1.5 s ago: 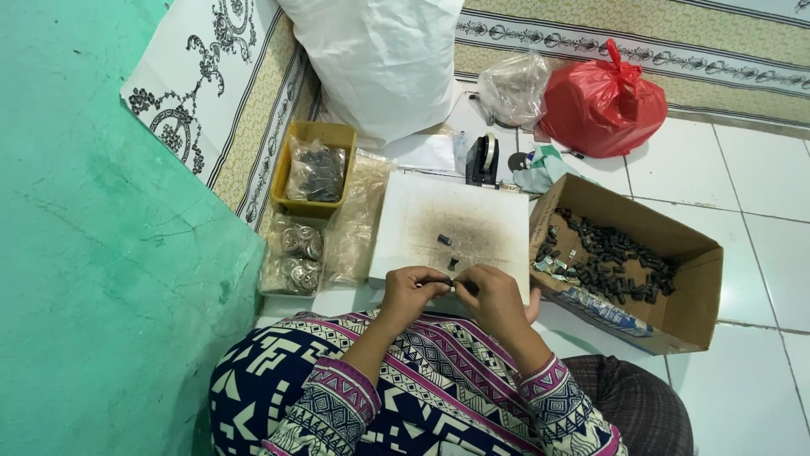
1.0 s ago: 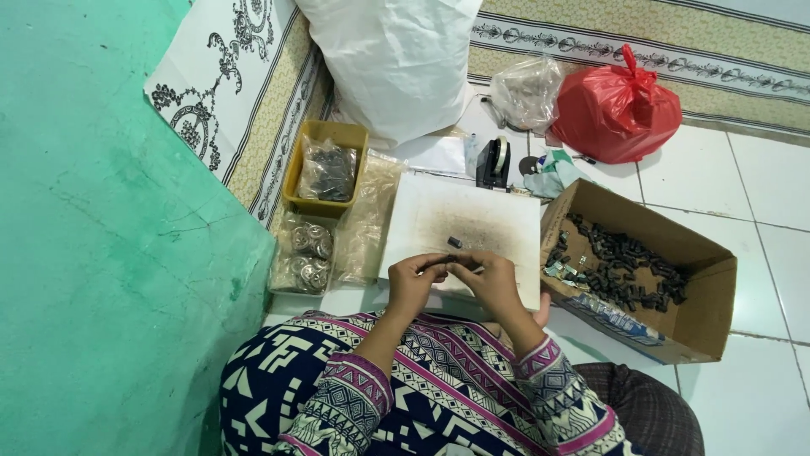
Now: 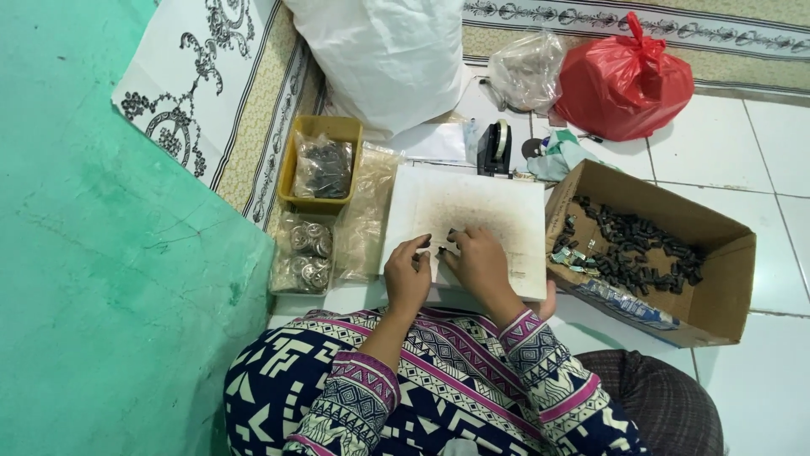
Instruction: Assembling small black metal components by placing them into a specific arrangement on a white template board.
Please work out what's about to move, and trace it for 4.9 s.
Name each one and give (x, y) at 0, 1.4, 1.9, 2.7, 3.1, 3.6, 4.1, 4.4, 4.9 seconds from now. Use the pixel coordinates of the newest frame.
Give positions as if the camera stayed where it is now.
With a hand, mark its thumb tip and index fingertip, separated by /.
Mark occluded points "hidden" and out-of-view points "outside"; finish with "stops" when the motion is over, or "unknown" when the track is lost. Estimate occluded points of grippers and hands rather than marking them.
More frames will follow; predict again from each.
small black metal component: (442, 252) (462, 258) stops
small black metal component: (416, 257) (435, 252) stops
left hand: (424, 254)/(429, 237) (573, 262)/(570, 256) (594, 255)/(592, 243) (593, 235)/(587, 231) (600, 255)/(596, 250) (577, 250)/(573, 243) (576, 248)/(573, 244) (577, 250)/(573, 244) (582, 246)/(579, 242)
right hand: (448, 253)/(452, 241) (596, 267)/(593, 270) (592, 254)/(593, 253) (608, 262)/(601, 256) (621, 254)/(613, 252) (625, 249)/(618, 250) (606, 256)/(607, 253) (609, 256)/(606, 254) (602, 255)/(598, 258)

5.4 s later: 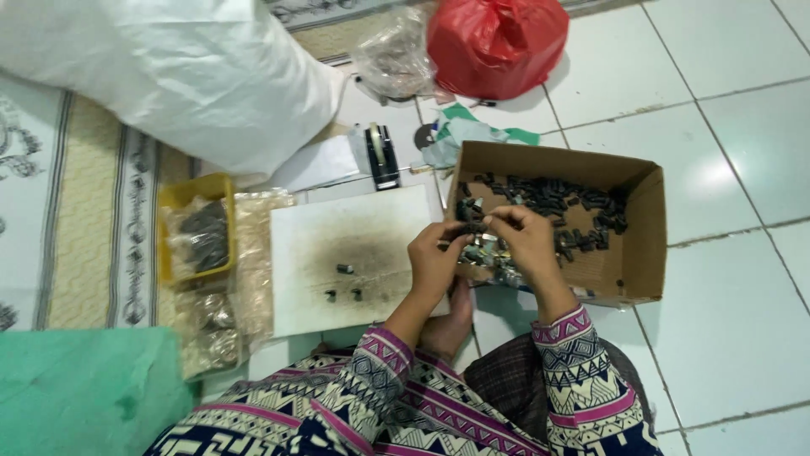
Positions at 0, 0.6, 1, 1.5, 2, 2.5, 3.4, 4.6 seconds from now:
small black metal component: (344, 269) (344, 269) (344, 269) (344, 269) (346, 271) (349, 264) (360, 255) (347, 257)
small black metal component: (476, 228) (372, 311) (357, 326) (366, 323) (310, 290) (320, 287) (324, 279) (315, 283)
left hand: (469, 237)/(462, 226) (371, 322)/(362, 312) (355, 335)/(349, 327) (368, 331)/(364, 326) (323, 306)/(308, 284) (323, 295)/(320, 286) (329, 290)/(320, 286) (314, 295)/(295, 275)
right hand: (490, 224)/(489, 219) (380, 311)/(380, 304) (365, 325)/(365, 321) (370, 328)/(373, 319) (331, 292)/(338, 280) (336, 279)/(336, 270) (348, 271)/(342, 262) (338, 270)/(338, 259)

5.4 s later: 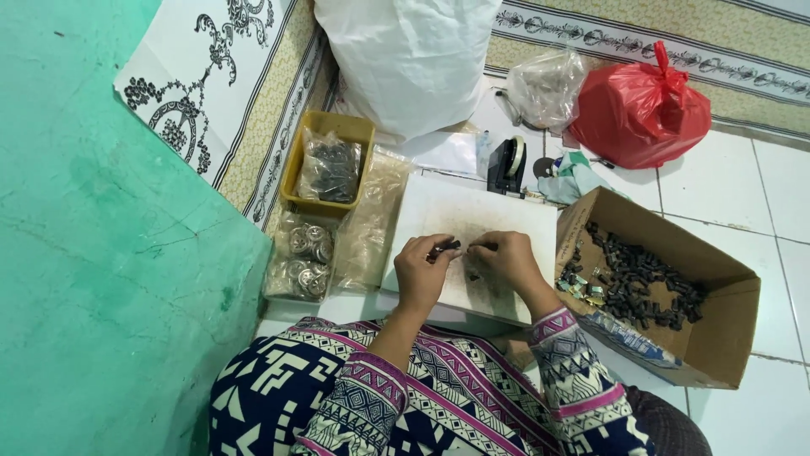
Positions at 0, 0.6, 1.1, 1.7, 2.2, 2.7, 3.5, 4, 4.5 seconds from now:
small black metal component: (470, 248) (469, 240) (465, 246) (456, 235) (445, 245) stops
small black metal component: (473, 275) (473, 275) (473, 275) (473, 275) (473, 275) (473, 275) (465, 243) (451, 235) (450, 235)
left hand: (458, 250)/(451, 239) (459, 251)/(452, 244) (458, 252)/(453, 248) (451, 244)/(448, 234) (431, 241)/(432, 221) (437, 244)/(438, 225) (439, 247)/(440, 228) (440, 247)/(440, 228) (448, 241)/(446, 225)
right hand: (477, 252)/(475, 246) (472, 242)/(473, 238) (468, 246)/(469, 243) (460, 251)/(459, 239) (463, 242)/(464, 232) (456, 247)/(453, 237) (468, 244)/(468, 237) (458, 238)/(459, 231) (511, 270)/(510, 258)

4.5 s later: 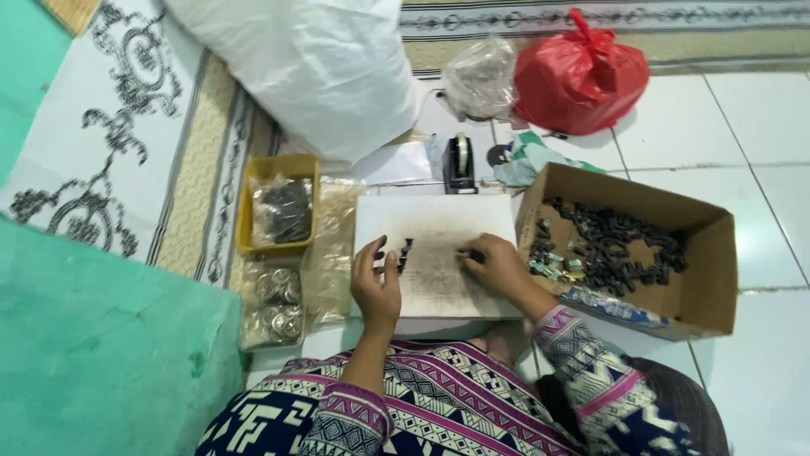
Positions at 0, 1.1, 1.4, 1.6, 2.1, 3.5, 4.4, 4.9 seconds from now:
small black metal component: hidden hidden hidden hidden (563, 243) (449, 306) (451, 313) (435, 281)
left hand: (390, 253)/(385, 237) (584, 266)/(599, 243) (585, 266)/(590, 250) (589, 266)/(594, 247) (580, 253)/(600, 229) (446, 323)/(443, 309) (449, 326)/(449, 315) (434, 295)/(433, 278)
right hand: (466, 263)/(463, 251) (617, 255)/(613, 260) (623, 252)/(614, 255) (621, 253)/(618, 250) (580, 256)/(579, 237) (460, 313)/(460, 303) (463, 322)/(459, 315) (440, 290)/(441, 280)

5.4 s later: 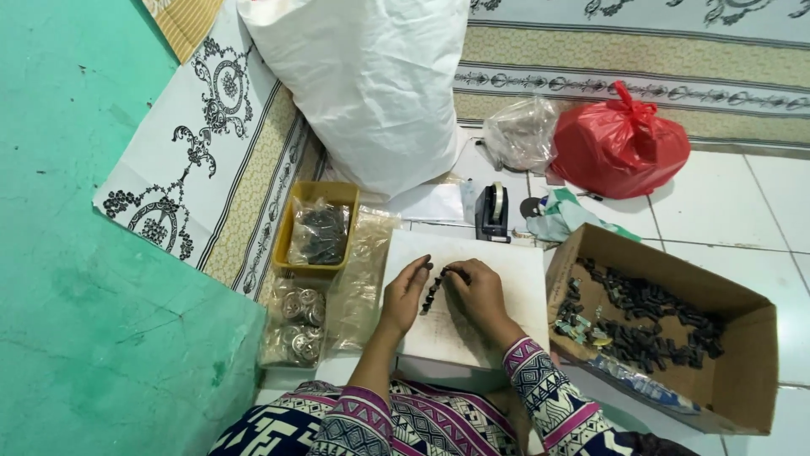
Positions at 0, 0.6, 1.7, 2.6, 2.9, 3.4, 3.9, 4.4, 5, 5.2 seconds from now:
small black metal component: hidden hidden hidden (508, 344) (462, 366) (470, 344) (467, 352) (460, 343) stops
left hand: (424, 269)/(428, 256) (409, 263)/(414, 255) (616, 337)/(621, 323) (520, 356)/(522, 348) (462, 385)/(460, 372) (466, 362)/(465, 348) (463, 361)/(465, 353) (460, 355)/(458, 336) (464, 346)/(460, 340) (462, 346)/(458, 341)
right hand: (451, 274)/(449, 267) (470, 284)/(466, 268) (639, 326)/(643, 333) (528, 354)/(525, 351) (472, 378)/(471, 378) (477, 352)/(479, 346) (476, 359)/(474, 354) (470, 357)/(470, 345) stops

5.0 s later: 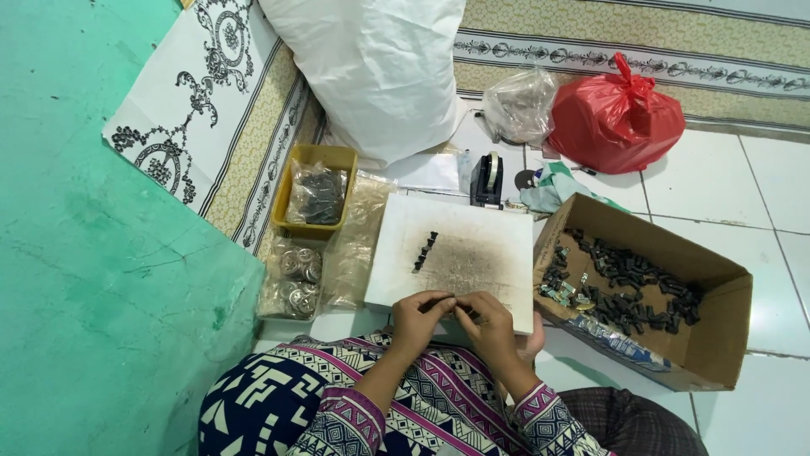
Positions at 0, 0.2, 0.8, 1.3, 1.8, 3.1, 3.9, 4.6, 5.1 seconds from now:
small black metal component: (454, 300) (453, 300) (451, 296) (450, 296) (448, 290) (429, 268) stops
small black metal component: hidden hidden hidden hidden hidden hidden hidden (568, 280) (455, 325)
left hand: (453, 301)/(449, 296) (451, 302)/(447, 298) (450, 299)/(446, 292) (448, 302)/(446, 296) (443, 292)/(442, 288) (471, 323)/(476, 311) (604, 291)/(617, 278) (565, 281)/(578, 268) (450, 335)/(454, 317)
right hand: (457, 307)/(456, 302) (456, 307)/(455, 302) (451, 305)/(451, 297) (453, 305)/(450, 299) (450, 300)/(449, 293) (532, 303)/(532, 289) (608, 291)/(609, 296) (571, 285)/(566, 272) (469, 328)/(465, 325)

